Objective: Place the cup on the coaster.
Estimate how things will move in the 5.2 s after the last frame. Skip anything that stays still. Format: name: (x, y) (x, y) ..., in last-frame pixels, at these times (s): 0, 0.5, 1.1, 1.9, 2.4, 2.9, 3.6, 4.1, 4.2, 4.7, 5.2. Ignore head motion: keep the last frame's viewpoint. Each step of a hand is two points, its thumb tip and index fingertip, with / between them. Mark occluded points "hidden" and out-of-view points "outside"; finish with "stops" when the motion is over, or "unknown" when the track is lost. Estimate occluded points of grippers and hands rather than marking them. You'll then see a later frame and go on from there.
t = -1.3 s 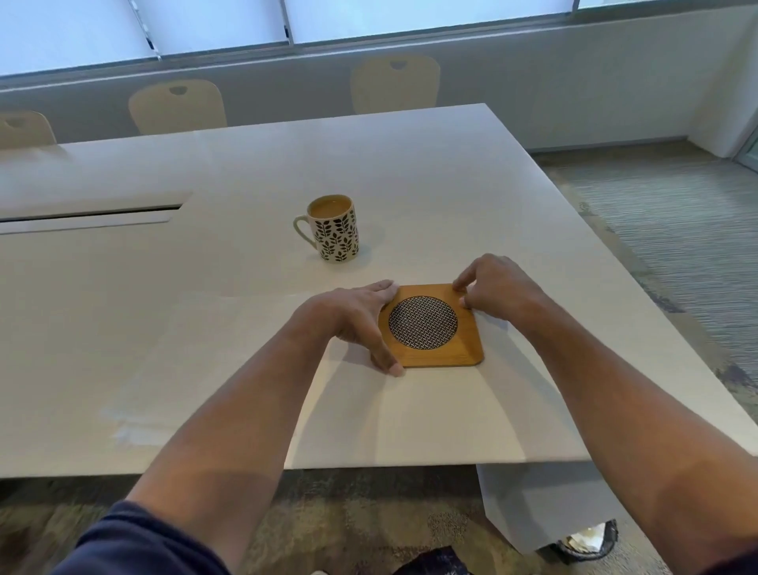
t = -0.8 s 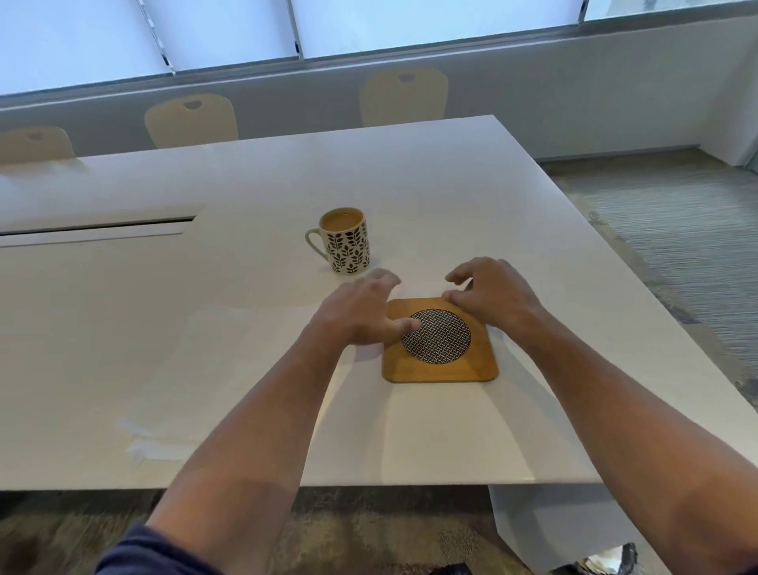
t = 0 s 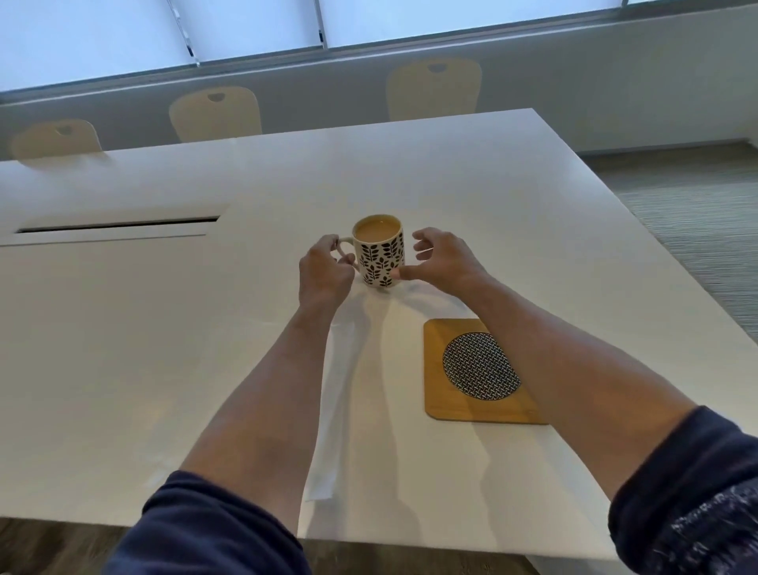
white mug with black leaf pattern: (379, 250) (379, 250) (378, 249) (385, 245) (433, 260) (472, 293) (485, 323) (488, 331) stops
left hand: (346, 259)/(340, 240) (338, 246)/(349, 243) (336, 251)/(346, 247) (340, 249)/(352, 242) (385, 253)/(395, 253) (427, 284)/(430, 286) (441, 313)/(438, 314) (448, 325)/(442, 322) (450, 326)/(442, 322) (448, 329)/(441, 326) (454, 332)/(445, 332)
right hand: (392, 276)/(417, 237) (374, 273)/(394, 239) (371, 272)/(388, 237) (379, 268)/(394, 231) (428, 286)/(442, 245) (466, 322)/(478, 277) (481, 355)/(492, 299) (485, 365)/(495, 305) (486, 367)/(496, 305) stops

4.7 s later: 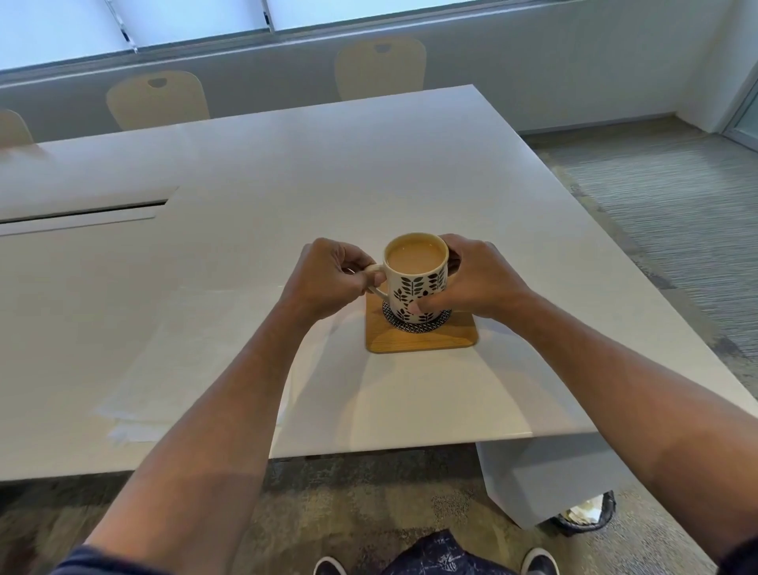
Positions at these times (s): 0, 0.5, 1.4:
left hand: (382, 274)/(376, 273) (386, 275)/(379, 278) (352, 247)/(355, 253)
right hand: (414, 305)/(421, 252) (414, 306)/(423, 251) (442, 299)/(436, 229)

